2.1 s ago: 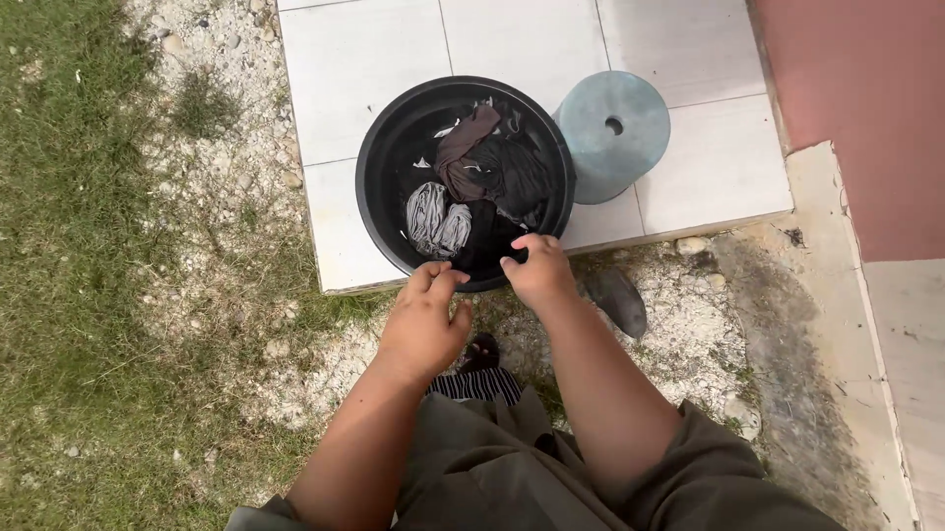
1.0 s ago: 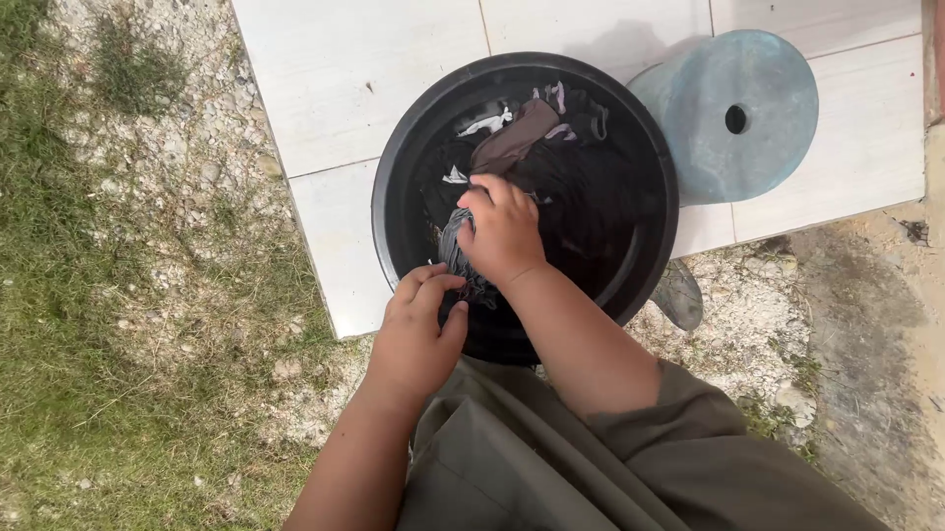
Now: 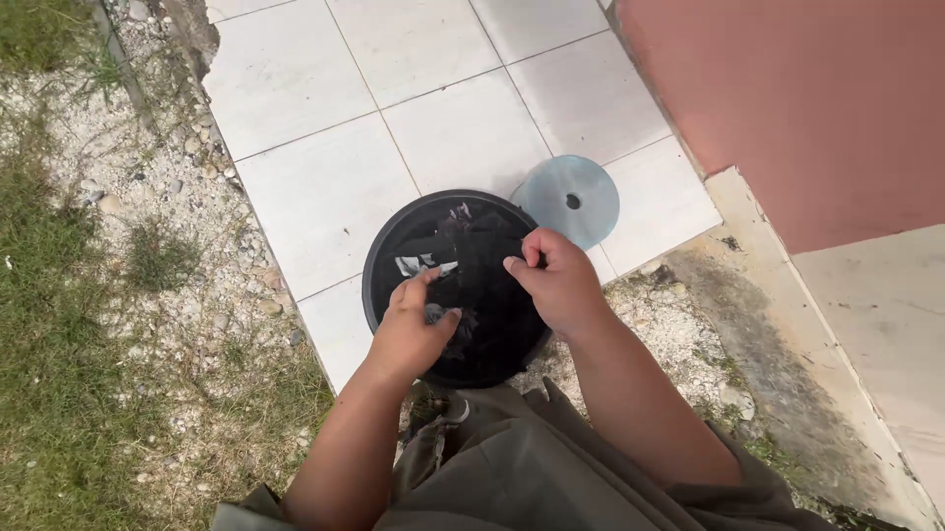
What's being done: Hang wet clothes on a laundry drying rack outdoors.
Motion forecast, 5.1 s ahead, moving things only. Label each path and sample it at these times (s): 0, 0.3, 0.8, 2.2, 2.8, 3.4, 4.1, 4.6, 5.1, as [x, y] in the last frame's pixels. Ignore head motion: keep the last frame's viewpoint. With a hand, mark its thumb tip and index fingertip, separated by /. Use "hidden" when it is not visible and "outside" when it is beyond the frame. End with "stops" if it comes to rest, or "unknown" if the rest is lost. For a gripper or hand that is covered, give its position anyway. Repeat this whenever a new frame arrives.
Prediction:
black drawstring shorts: [480, 280] [562, 283] [889, 453] outside outside hidden hidden hidden hidden
left hand: [455, 314]/[434, 270] [506, 304]/[490, 225] outside outside outside unknown
right hand: [507, 267]/[534, 270] [716, 211]/[791, 219] outside unknown

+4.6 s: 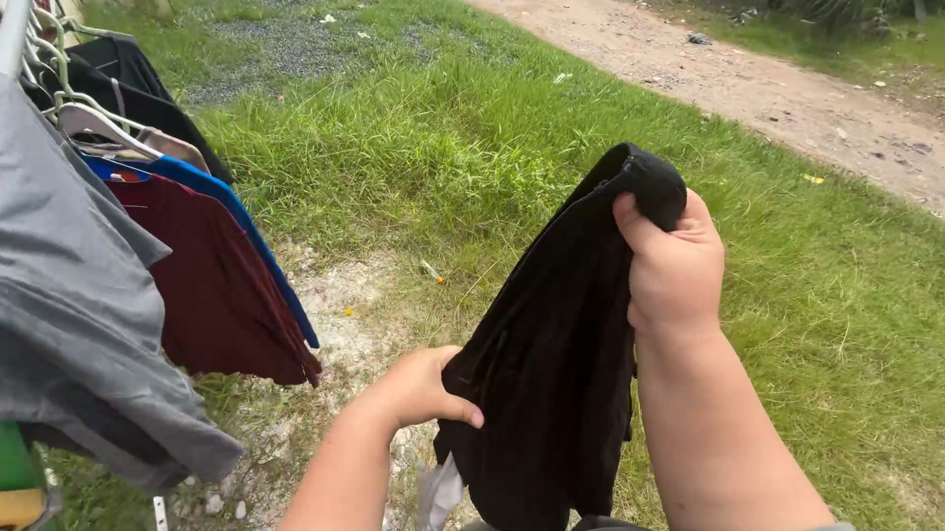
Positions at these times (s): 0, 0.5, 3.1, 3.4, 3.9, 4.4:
black drawstring shorts: [554, 354] [499, 183] outside outside outside outside
left hand: [478, 416]/[477, 370] [396, 224]/[382, 210] outside outside outside outside
right hand: [619, 196]/[628, 177] [554, 39]/[561, 32] unknown

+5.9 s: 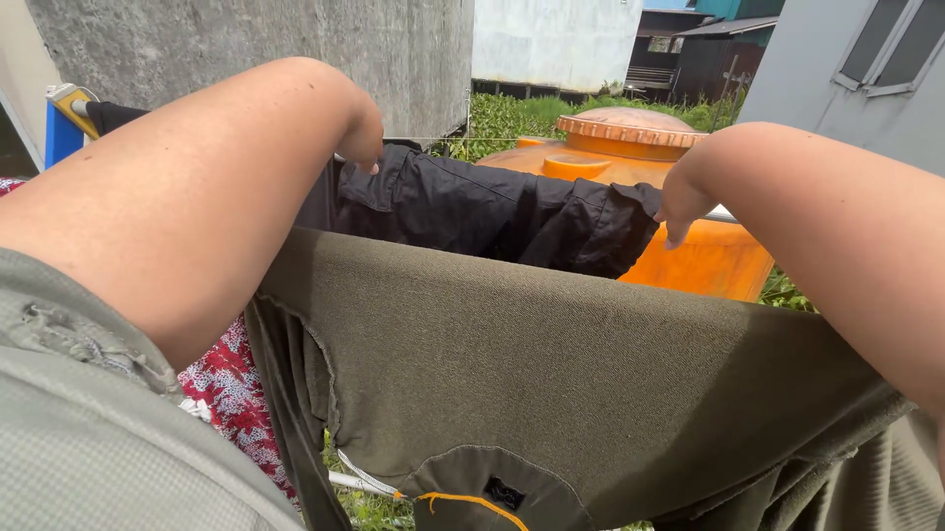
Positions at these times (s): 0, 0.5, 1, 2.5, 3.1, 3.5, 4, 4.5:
black drawstring shorts: [495, 214] [471, 225] hidden hidden hidden hidden hidden hidden
left hand: [370, 174]/[370, 154] [245, 190]/[271, 93] unknown
right hand: [674, 249]/[660, 217] [486, 127]/[476, 74] unknown

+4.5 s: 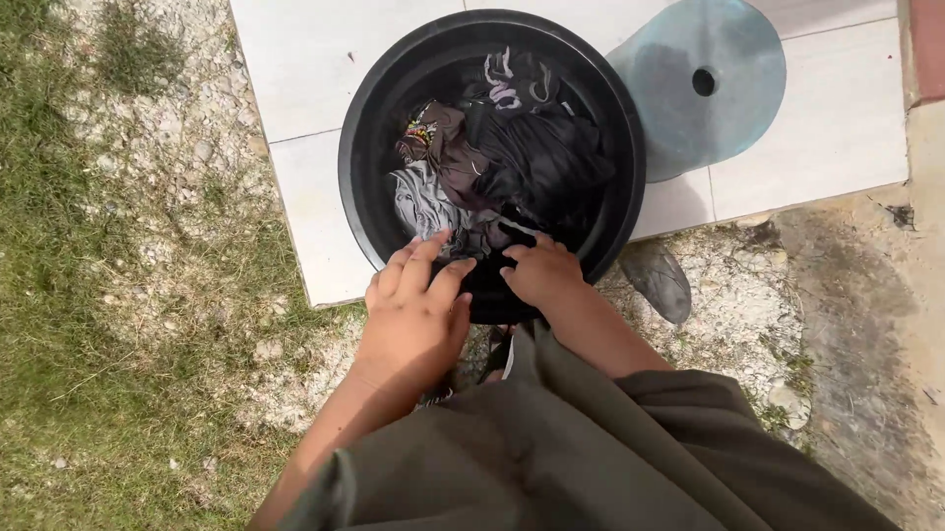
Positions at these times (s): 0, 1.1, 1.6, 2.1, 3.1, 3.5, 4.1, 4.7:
black and white striped shirt: [517, 240] outside hidden hidden hidden hidden outside outside
left hand: [463, 303]/[467, 263] [527, 306]/[500, 191] unknown
right hand: [504, 270]/[511, 245] outside unknown

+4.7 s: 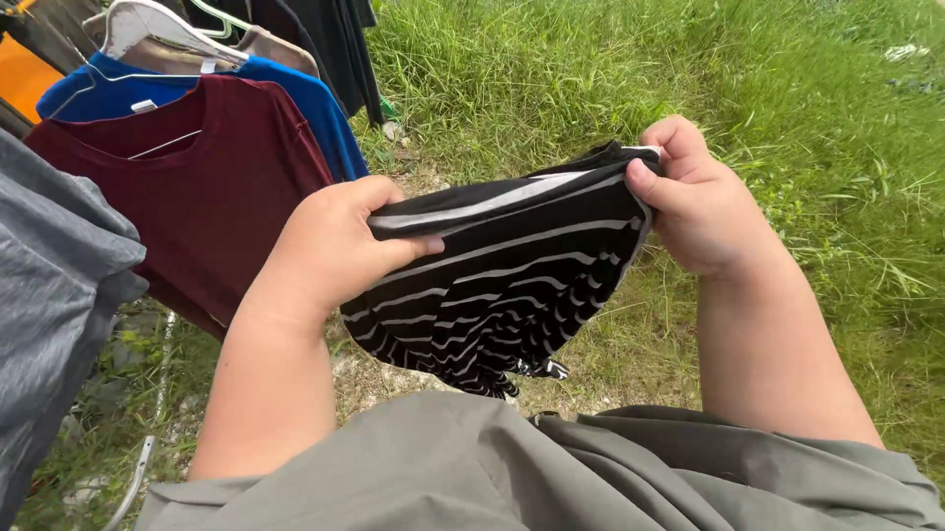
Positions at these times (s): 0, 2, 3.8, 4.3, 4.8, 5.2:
black and white striped shirt: [495, 273] outside outside outside outside outside
left hand: [431, 232]/[403, 212] outside outside outside outside outside
right hand: [638, 164]/[648, 152] outside outside unknown

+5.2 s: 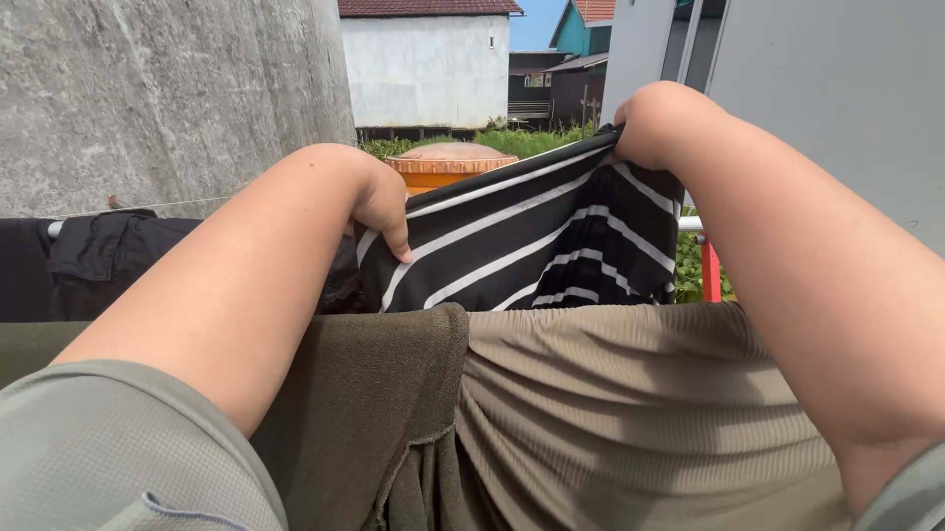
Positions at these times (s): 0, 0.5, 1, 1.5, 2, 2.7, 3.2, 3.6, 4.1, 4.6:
black and white striped shirt: [524, 236] [517, 224] [526, 216] [504, 278] [507, 273] [501, 279] [501, 279] hidden hidden hidden
left hand: [421, 251]/[410, 227] [417, 169]/[408, 191] [372, 95]/[365, 78] [353, 264]/[354, 261] [368, 179]/[389, 141] [385, 269]/[391, 256] [348, 250]/[357, 220] outside unknown
right hand: [627, 164]/[623, 139] [638, 125]/[630, 161] [692, 119]/[694, 96] [638, 228]/[638, 209] [645, 218]/[638, 199] [682, 234]/[671, 214] [518, 218]/[509, 189] outside unknown

